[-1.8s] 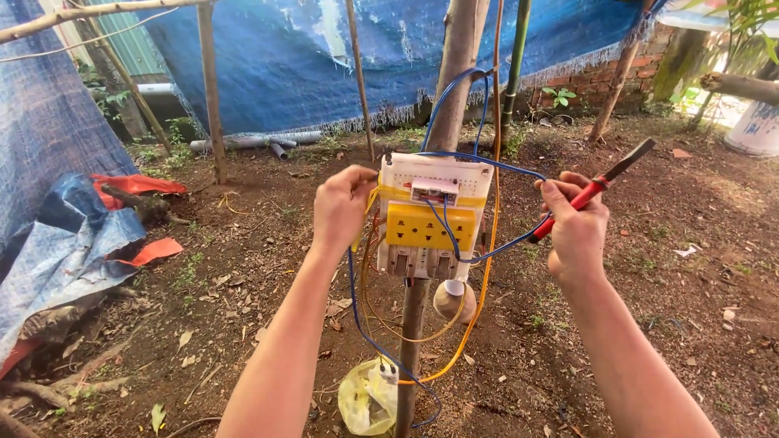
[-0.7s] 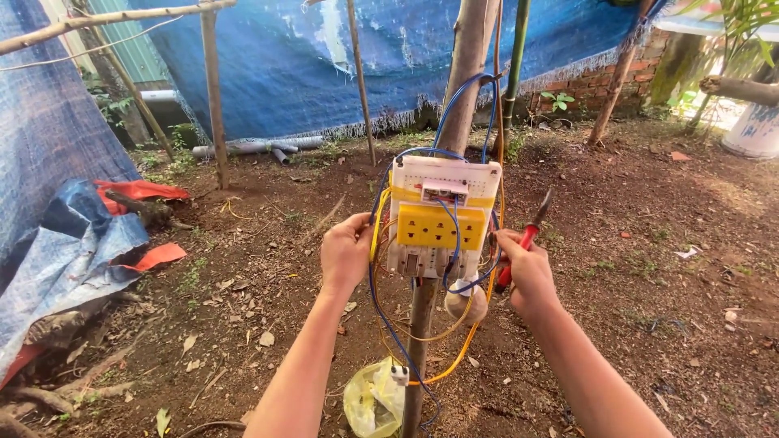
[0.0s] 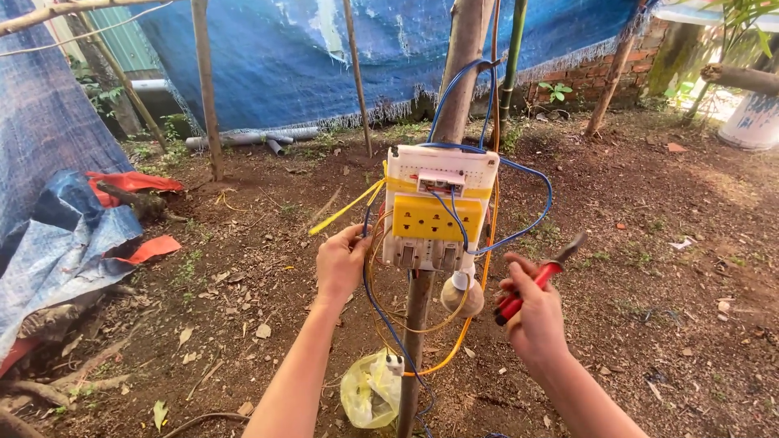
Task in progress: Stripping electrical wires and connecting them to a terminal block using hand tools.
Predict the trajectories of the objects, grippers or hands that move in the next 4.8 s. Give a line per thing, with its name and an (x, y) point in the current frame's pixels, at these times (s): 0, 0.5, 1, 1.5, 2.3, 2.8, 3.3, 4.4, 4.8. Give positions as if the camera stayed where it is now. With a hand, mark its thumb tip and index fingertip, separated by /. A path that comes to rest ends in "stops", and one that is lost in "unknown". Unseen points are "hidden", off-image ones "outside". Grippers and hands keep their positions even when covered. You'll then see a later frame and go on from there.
red-handled pliers: (545, 273) (575, 211) (555, 239) (577, 342) (587, 358) (580, 361) (561, 365) (574, 351) (561, 361)
long blue electrical wire: (469, 148) (453, 137) (449, 139) (519, 236) (515, 246) (495, 248) (454, 310) (567, 247) (506, 230)
left hand: (368, 240)/(369, 229) (364, 195)/(367, 174) (368, 210)/(363, 192) (468, 233)/(440, 230) (442, 219)/(443, 220) (420, 242)/(425, 242) (453, 395)/(456, 394) (461, 149)/(452, 151) (428, 89)/(432, 88)
right hand: (514, 270)/(506, 262) (529, 222)/(537, 201) (518, 248)/(537, 228) (535, 334)/(531, 324) (540, 351)/(537, 342) (536, 353)/(534, 345) (521, 358)/(515, 348) (523, 356)/(526, 339) (506, 368)/(509, 357)

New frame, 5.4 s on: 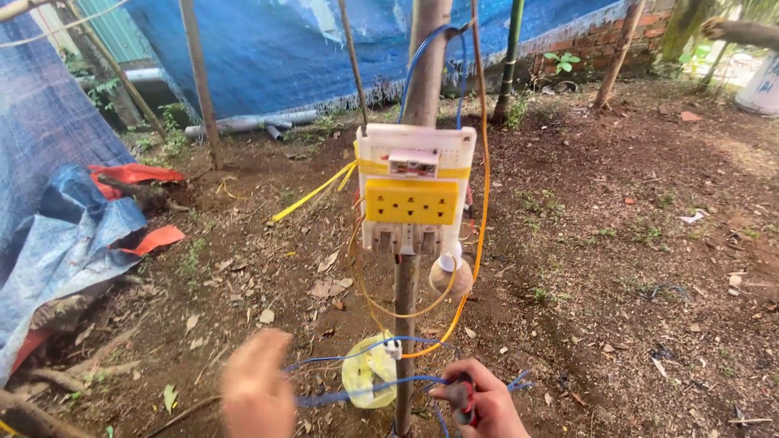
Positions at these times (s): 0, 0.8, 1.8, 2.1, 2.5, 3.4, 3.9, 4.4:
red-handled pliers: (463, 398) (506, 384) (481, 434) (498, 411) (485, 401) (469, 426) (483, 411) (465, 418)
long blue electrical wire: (365, 389) (423, 374) (373, 410) (348, 411) (354, 412) outside (424, 425) (424, 437)
right hand: (456, 406)/(431, 395) (477, 392)/(457, 388) outside (448, 434)/(451, 409) (447, 425)/(450, 430) (440, 434)/(439, 431) (444, 432)/(441, 416) (434, 434)/(434, 432)

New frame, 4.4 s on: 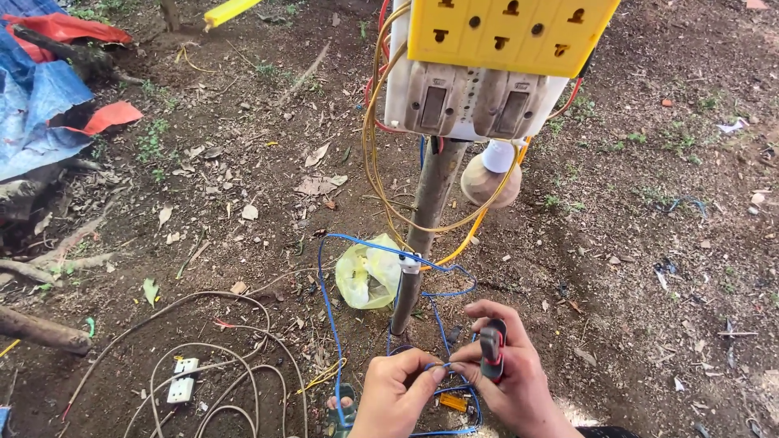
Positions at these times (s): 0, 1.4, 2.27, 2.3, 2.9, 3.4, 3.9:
red-handled pliers: (492, 349) (504, 328) (485, 325) (488, 323) (466, 370) (461, 347) (470, 352)
long blue electrical wire: (438, 364) (439, 361) (435, 368) (435, 370) (428, 382) (409, 361) (411, 363)
left hand: (441, 369)/(443, 376) (422, 365)/(416, 388) (413, 368)/(418, 361) (408, 365)/(414, 359) (428, 390)/(423, 409) (385, 350)/(396, 346) (390, 351)/(399, 349)
right hand: (453, 364)/(453, 362) (459, 356)/(454, 340) (449, 354)/(452, 357) (451, 353)/(451, 352) (434, 381)/(431, 374) (464, 356)/(478, 364) (479, 363)/(502, 372)

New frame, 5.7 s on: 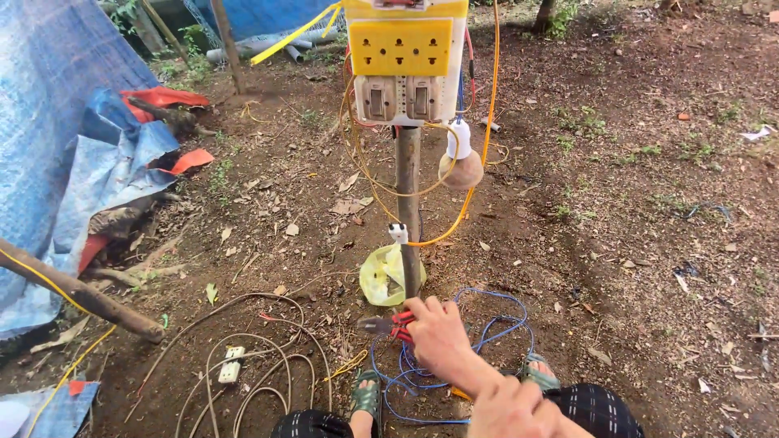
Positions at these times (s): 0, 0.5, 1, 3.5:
red-handled pliers: (392, 326) (404, 321) (446, 290) hidden
long blue electrical wire: (481, 341) (481, 341) (481, 341) (458, 316)
right hand: (415, 333)/(417, 334) (423, 326)/(426, 330) (446, 311)/(456, 298) (458, 426)/(461, 420)

